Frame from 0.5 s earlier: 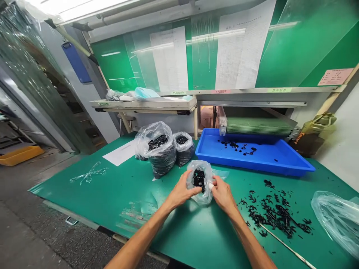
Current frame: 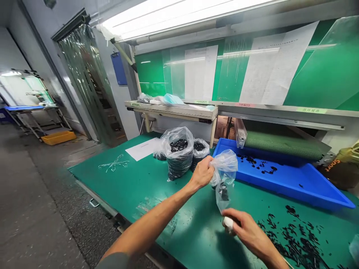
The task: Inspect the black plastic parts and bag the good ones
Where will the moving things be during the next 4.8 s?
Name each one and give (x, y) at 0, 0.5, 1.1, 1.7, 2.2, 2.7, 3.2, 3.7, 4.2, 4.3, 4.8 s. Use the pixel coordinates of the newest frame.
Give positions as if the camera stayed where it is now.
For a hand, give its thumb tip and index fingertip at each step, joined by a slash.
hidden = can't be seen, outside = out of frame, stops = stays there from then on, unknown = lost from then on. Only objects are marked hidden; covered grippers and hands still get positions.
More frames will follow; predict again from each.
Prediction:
small clear plastic bag: (224, 178) (232, 167) (217, 135) (210, 136) (209, 136) (208, 136) (212, 142) (212, 143) (217, 146) (218, 146) (227, 148)
left hand: (211, 167)/(216, 167) (217, 161)/(222, 160) (208, 137)/(209, 134) (214, 150)/(216, 143) (215, 152)/(213, 143) (217, 153)/(213, 143) (214, 157)/(213, 149) (203, 149)/(209, 152) (208, 156)/(215, 158) (207, 155)/(214, 157) (208, 162)/(215, 167)
right hand: (227, 218)/(219, 214) (239, 186)/(234, 180) (224, 137)/(226, 135) (219, 134)/(219, 132) (215, 135)/(217, 130) (216, 134)/(217, 124) (219, 141)/(219, 142) (221, 145)/(223, 142) (221, 146)/(219, 147) (223, 147)/(220, 147) (234, 146)/(231, 148)

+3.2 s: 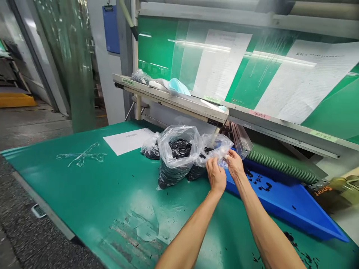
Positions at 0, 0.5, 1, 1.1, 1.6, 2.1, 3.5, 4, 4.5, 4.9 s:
small clear plastic bag: (219, 149) (218, 151) (224, 156) (226, 155) (237, 161) (248, 163) (215, 157) (219, 159) (220, 158) (230, 153)
left hand: (220, 168)/(219, 158) (207, 155)/(213, 160) (214, 166)/(222, 170) (214, 165)/(222, 169) (219, 177)/(225, 184) (222, 149)/(222, 150) (221, 141)/(221, 143) (229, 157)/(228, 148) (225, 156)/(225, 145) (220, 156)/(217, 140)
right hand: (226, 150)/(225, 150) (229, 155)/(229, 152) (227, 156)/(223, 155) (230, 157)/(225, 156) (246, 160)/(241, 161) (261, 163)/(256, 165) (238, 147)/(236, 146) (233, 153)/(230, 155) (236, 145)/(233, 146) (241, 129)/(243, 126)

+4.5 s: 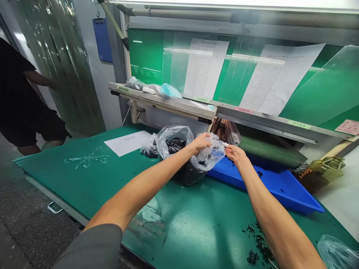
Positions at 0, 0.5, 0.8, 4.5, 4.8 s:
small clear plastic bag: (210, 151) (218, 145) (220, 142) outside outside
left hand: (213, 148)/(212, 139) (208, 148)/(206, 135) (204, 148)/(203, 134) unknown
right hand: (224, 138)/(222, 139) (226, 124)/(227, 121) (228, 116)/(227, 112) outside outside

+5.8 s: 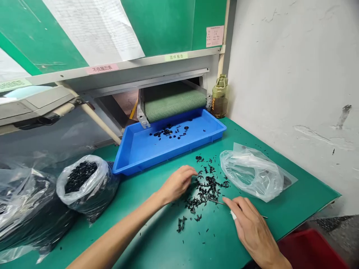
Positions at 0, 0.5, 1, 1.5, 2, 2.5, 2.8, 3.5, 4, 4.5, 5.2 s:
slim trimming knife: (236, 208) (242, 209) (218, 222) (207, 224) (207, 230) (218, 229) (234, 222) (215, 215) (209, 220) stops
handful of small black plastic parts: (200, 176) (209, 178) (179, 200) (174, 205) (176, 205) (179, 201) (179, 203) (182, 200) (176, 199) (174, 196) (177, 199)
left hand: (190, 174)/(198, 174) (210, 180)/(213, 180) (179, 202)/(180, 196) (175, 208)/(174, 204) (179, 207)/(180, 202) (179, 198)/(182, 195) (182, 203)/(183, 202) (178, 199)/(185, 196) (176, 198)/(182, 196) (173, 197)/(179, 194) (177, 202)/(181, 197)
right hand: (237, 214)/(222, 199) (242, 209)/(226, 188) (208, 218)/(194, 202) (190, 218)/(180, 207) (185, 216)/(181, 207) (206, 210)/(198, 212) (223, 202)/(217, 189) (201, 200)/(193, 201) (194, 210)/(186, 207) (189, 210)/(183, 210) (187, 208)/(182, 204)

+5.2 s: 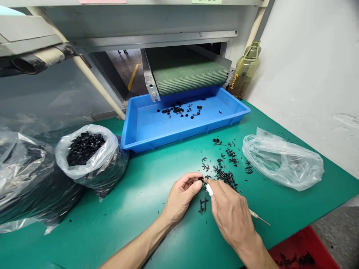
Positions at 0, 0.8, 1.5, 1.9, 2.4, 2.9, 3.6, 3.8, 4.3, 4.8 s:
slim trimming knife: (236, 203) (239, 153) (226, 185) (231, 198) (228, 199) (233, 155) (223, 186) (226, 190) (227, 193) (218, 192)
handful of small black plastic parts: (201, 180) (198, 177) (196, 175) (198, 176) (196, 178) (194, 176) (191, 174) (192, 174) (194, 176) (195, 177)
left hand: (202, 183)/(202, 177) (195, 177)/(196, 180) (194, 176)/(197, 171) (197, 179)/(197, 174) (199, 180)/(197, 177) (197, 176)/(195, 178) (191, 173)/(194, 172) (191, 172)/(196, 171) (191, 171)/(197, 172) (194, 175)/(196, 174)
right hand: (214, 189)/(205, 185) (228, 144)/(221, 143) (213, 180)/(196, 172) (214, 186)/(205, 187) (208, 185)/(201, 187) (222, 148)/(216, 145) (211, 180)/(197, 168) (214, 181)/(204, 180) (205, 183)/(198, 184) (205, 184)/(200, 192)

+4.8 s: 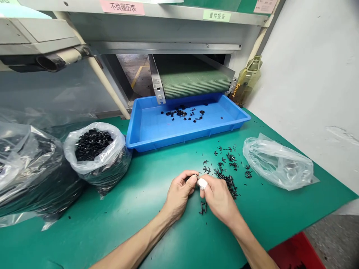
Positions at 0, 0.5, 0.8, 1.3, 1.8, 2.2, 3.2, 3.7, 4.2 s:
slim trimming knife: (219, 194) (267, 191) (270, 183) (262, 177) (252, 179) stops
handful of small black plastic parts: (197, 179) (192, 180) (189, 181) (187, 178) (182, 178) hidden hidden hidden hidden
left hand: (197, 177)/(198, 176) (195, 172)/(196, 177) (192, 172)/(193, 173) (187, 166)/(192, 172) (187, 167)/(188, 170) (90, 135)/(106, 144) (95, 130)/(95, 127) (80, 123)/(76, 117) unknown
right hand: (206, 186)/(201, 193) (258, 178)/(249, 174) (265, 171)/(254, 163) (251, 167)/(242, 159) (233, 170)/(224, 166) (236, 175)/(228, 169) unknown

